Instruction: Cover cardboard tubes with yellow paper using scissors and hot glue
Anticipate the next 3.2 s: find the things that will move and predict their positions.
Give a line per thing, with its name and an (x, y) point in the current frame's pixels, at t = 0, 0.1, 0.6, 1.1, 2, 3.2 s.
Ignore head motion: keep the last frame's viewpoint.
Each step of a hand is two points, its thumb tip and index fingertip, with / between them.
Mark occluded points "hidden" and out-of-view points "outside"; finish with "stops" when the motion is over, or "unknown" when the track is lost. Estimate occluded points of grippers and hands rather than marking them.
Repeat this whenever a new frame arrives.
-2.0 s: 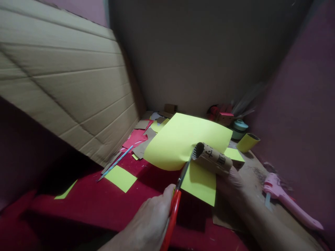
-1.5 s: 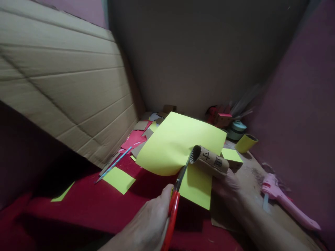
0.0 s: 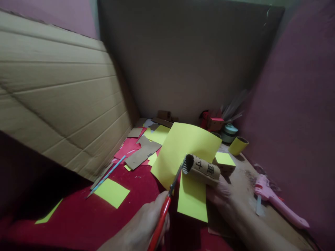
scissors with red and yellow handles: (169, 198) (168, 198) (167, 196) (132, 172) (132, 168) (132, 168)
left hand: (169, 187)/(168, 228) (169, 190)/(166, 224) (176, 216)/(173, 226) (132, 179)/(130, 168) (179, 167)/(184, 173) (186, 176)/(191, 180)
right hand: (201, 164)/(194, 160) (200, 164)/(194, 159) (199, 162)/(192, 156) (197, 163)/(192, 157) (197, 158)/(187, 156) (194, 167)/(189, 158)

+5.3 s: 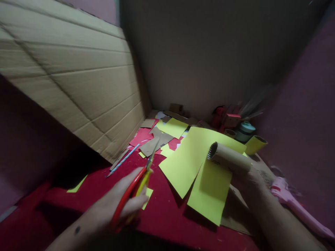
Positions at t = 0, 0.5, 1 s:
scissors with red and yellow handles: (144, 174) (159, 189) (177, 208)
right hand: (224, 153)/(220, 144) (230, 152)/(231, 143) (229, 151)/(231, 141)

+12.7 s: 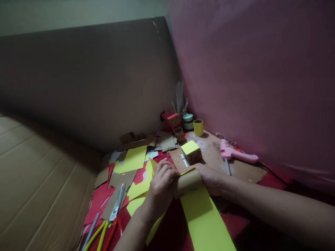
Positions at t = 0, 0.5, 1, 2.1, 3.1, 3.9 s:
large yellow paper sheet: (186, 204) (182, 203) (180, 202) (173, 214) (177, 215) (179, 206)
cardboard tube with printed characters: (188, 183) (186, 180) (183, 180) hidden (185, 192) (195, 181)
left hand: (176, 174)/(181, 177) (174, 173)/(178, 175) (172, 177)/(172, 176) (175, 196)/(184, 210) (185, 194)/(185, 190) (126, 215)/(131, 207)

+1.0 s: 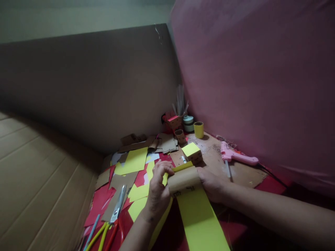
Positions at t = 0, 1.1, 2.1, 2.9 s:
large yellow paper sheet: (182, 204) (175, 215) (178, 216) (181, 208)
cardboard tube with printed characters: (184, 181) hidden (186, 193) (196, 182)
left hand: (173, 178)/(173, 178) (177, 197)/(185, 212) (186, 195)/(186, 191) (128, 217)/(132, 208)

